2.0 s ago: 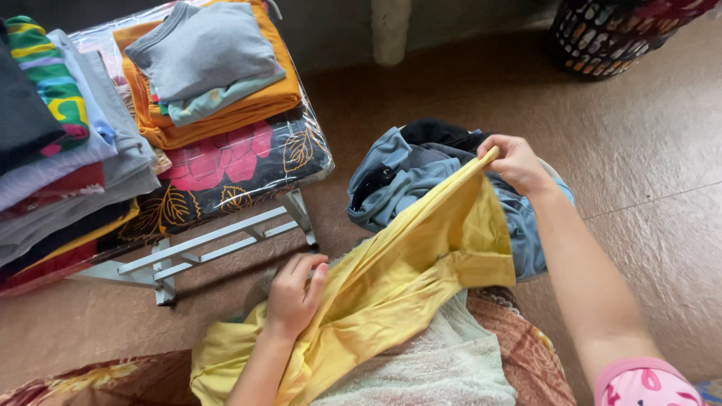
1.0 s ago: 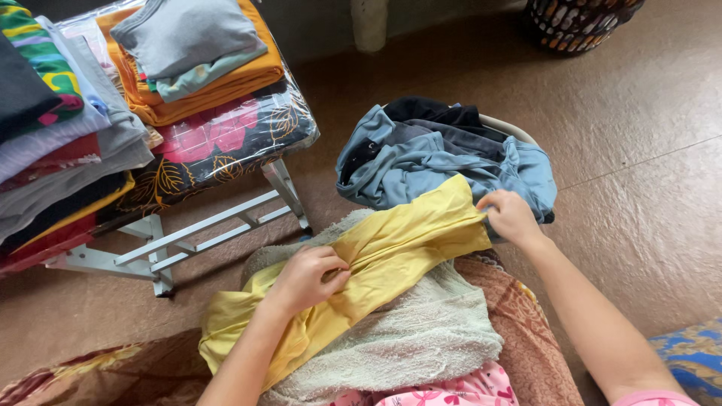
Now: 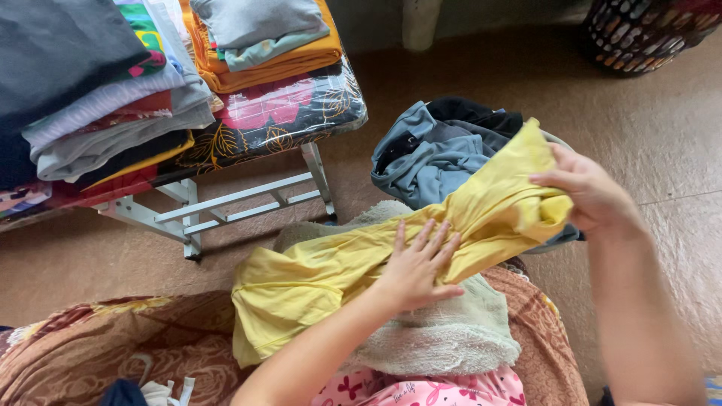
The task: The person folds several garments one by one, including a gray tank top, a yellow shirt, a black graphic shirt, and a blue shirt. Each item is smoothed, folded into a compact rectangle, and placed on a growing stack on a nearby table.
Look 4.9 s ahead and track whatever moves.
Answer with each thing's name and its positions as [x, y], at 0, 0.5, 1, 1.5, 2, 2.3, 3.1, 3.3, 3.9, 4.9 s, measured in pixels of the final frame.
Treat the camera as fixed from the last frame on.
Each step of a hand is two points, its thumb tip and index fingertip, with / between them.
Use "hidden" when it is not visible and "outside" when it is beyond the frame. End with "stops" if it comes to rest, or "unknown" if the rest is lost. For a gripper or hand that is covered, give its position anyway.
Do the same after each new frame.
yellow shirt: [389, 250] [339, 280] [358, 274] [357, 277] [367, 280] [383, 270] [365, 273] [353, 268] [437, 246] [316, 283]
left hand: [464, 291]/[457, 234] [473, 343]/[453, 298] [349, 228]/[339, 228] [332, 248]/[322, 253] [442, 201]/[429, 202] [414, 169]/[406, 179] [394, 198]/[385, 200] [408, 251]/[403, 212] [435, 273]/[424, 227] [286, 282]/[291, 275]
right hand: [535, 179]/[525, 145] [354, 257]/[342, 239] [431, 204]/[425, 203] [434, 209]/[441, 213] [444, 237]/[447, 240] [440, 249]/[452, 238] [427, 306]/[429, 292] [432, 230]/[441, 213] [513, 217]/[496, 198] [334, 288]/[337, 241]

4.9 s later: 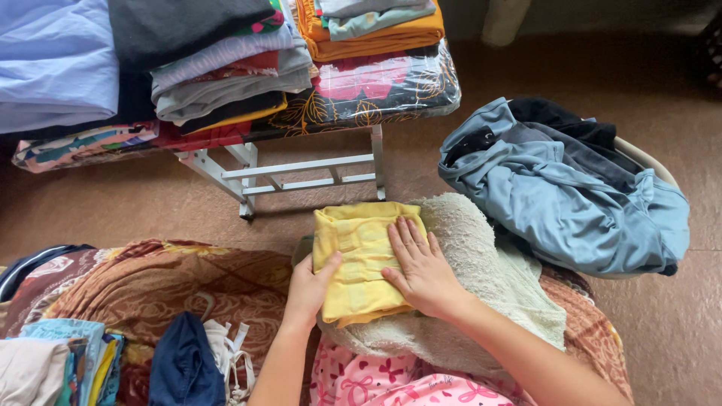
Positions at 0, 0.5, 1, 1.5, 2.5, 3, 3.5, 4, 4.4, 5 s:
yellow shirt: [367, 262] [366, 268] [357, 274] [359, 274] [358, 277] [376, 242] [363, 270] [359, 273] [358, 272] [359, 283]
left hand: [339, 256]/[343, 251] [337, 282]/[339, 270] [314, 290]/[286, 256] [318, 246]/[306, 254] [370, 217]/[360, 207] [372, 269]/[340, 227] [325, 258]/[333, 250] [328, 287]/[321, 303] [345, 305]/[342, 292] [327, 309]/[313, 299]
right hand: [384, 270]/[393, 225] [400, 245]/[423, 220] [392, 242]/[395, 223] [383, 219]/[397, 211] [398, 285]/[402, 263] [395, 233]/[387, 217] [392, 346]/[350, 311] [405, 244]/[407, 242] [412, 243]/[411, 242] [397, 279]/[402, 265]

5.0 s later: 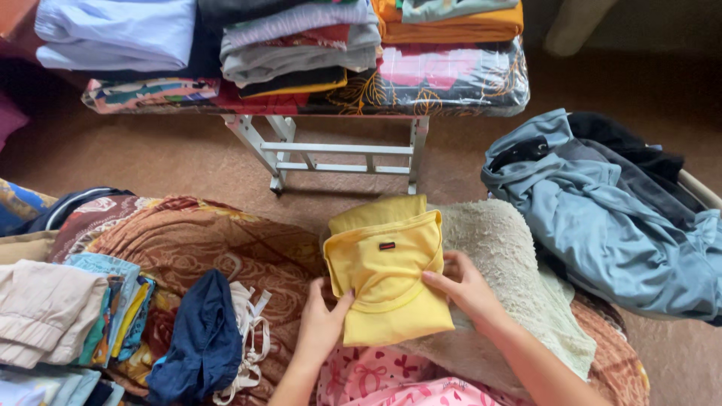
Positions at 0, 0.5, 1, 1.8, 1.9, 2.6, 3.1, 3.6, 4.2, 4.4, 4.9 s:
yellow shirt: [387, 273] [419, 244] outside [442, 19] [447, 20] outside stops
black and red graphic shirt: hidden hidden hidden hidden hidden hidden hidden [578, 224] outside outside [444, 211]
light blue shirt: [604, 226] [604, 226] [604, 226] [604, 226] [604, 226] [606, 224] [627, 220] [592, 250] [632, 249] stops
left hand: [349, 292]/[336, 280] [365, 255]/[371, 225] outside [450, 9]/outside [448, 9]/outside [601, 220]/[608, 196] [558, 219]/[564, 186] [520, 254]/[519, 246] [633, 245]/[635, 177] [648, 218]/[646, 140] [431, 173]/[445, 161]
right hand: [424, 276]/[430, 264] [463, 247]/[452, 223] outside [449, 4]/outside [453, 8]/outside [561, 250]/[573, 236] [585, 238]/[576, 243] [571, 239]/[585, 230] outside outside [503, 226]/[529, 132]

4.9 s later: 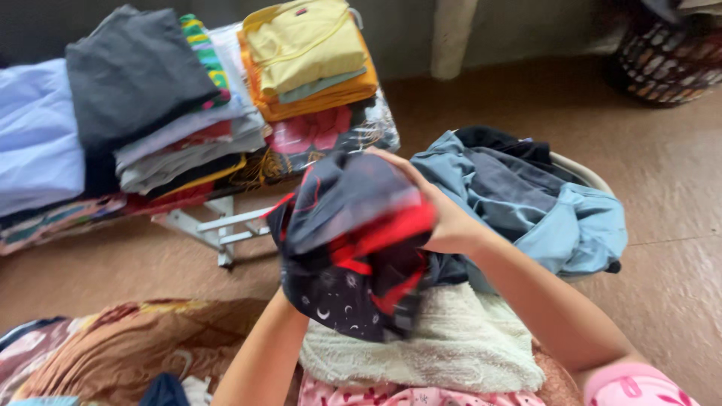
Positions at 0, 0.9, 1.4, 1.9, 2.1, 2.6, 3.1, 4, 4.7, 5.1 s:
black and red graphic shirt: [352, 242] [379, 287] [378, 282] [401, 286] [394, 293] [382, 223] [366, 241] [383, 266] [392, 262] [406, 254]
left hand: [338, 210]/[351, 195] [308, 249]/[308, 239] [273, 251]/[273, 233] [340, 263]/[328, 238] [356, 251]/[364, 208] [253, 189]/[239, 177] [205, 241]/[212, 225] [305, 287]/[274, 250] [256, 310]/[255, 295] [387, 296]/[383, 264]
right hand: [391, 245]/[386, 162] [509, 246]/[505, 227] [445, 224]/[439, 211] [506, 251]/[514, 223] [417, 253]/[409, 220] [474, 120]/[474, 109] [516, 165]/[501, 170] [454, 259]/[446, 235] [559, 211]/[553, 210] [540, 235]/[535, 220]

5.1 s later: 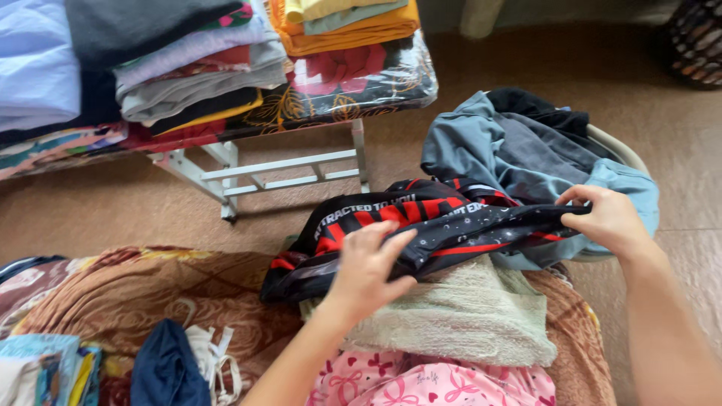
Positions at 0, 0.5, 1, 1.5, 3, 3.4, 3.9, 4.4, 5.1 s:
black and red graphic shirt: [417, 231] [455, 257] [437, 241] [414, 239] [445, 241] [445, 234] [435, 244] [418, 242] [410, 241]
left hand: [403, 273]/[402, 239] [401, 330]/[403, 329] [349, 230]/[358, 229] [341, 254]/[350, 249] [404, 266]/[386, 262] [396, 234]/[385, 222] [336, 307]/[330, 286] [262, 262]/[266, 258] [249, 261]/[260, 256]
right hand: [564, 221]/[560, 205] [671, 261]/[659, 264] [563, 233]/[538, 222] [556, 222]/[539, 213] [575, 300]/[574, 305] [597, 273]/[594, 264] [427, 242]/[426, 220] [428, 231]/[432, 223] [471, 235]/[481, 232]

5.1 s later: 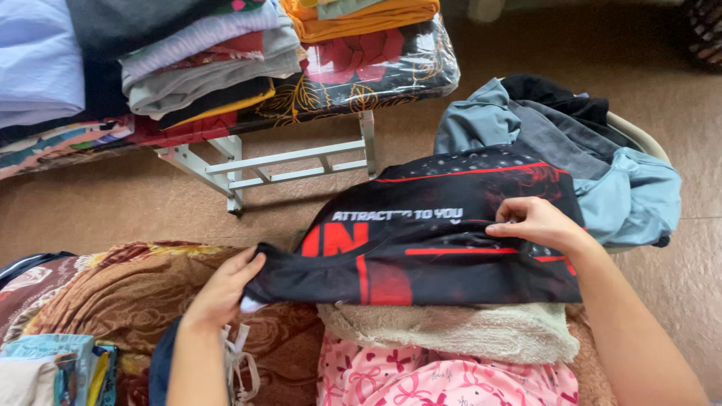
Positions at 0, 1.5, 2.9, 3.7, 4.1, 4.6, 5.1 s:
black and red graphic shirt: [429, 237] [428, 254] [430, 252] [412, 248] [415, 247] [421, 251] [425, 249]
left hand: [264, 256]/[274, 252] [352, 189]/[343, 200] [328, 227]/[321, 224] [252, 223]/[249, 206] [240, 229]/[247, 223] [366, 225]/[356, 205] [501, 280]/[513, 257]
right hand: [491, 231]/[501, 228] [512, 175]/[520, 171] [508, 242]/[504, 222] [402, 288]/[394, 256] [409, 280]/[401, 265] [537, 250]/[548, 246] [554, 275]/[552, 281]

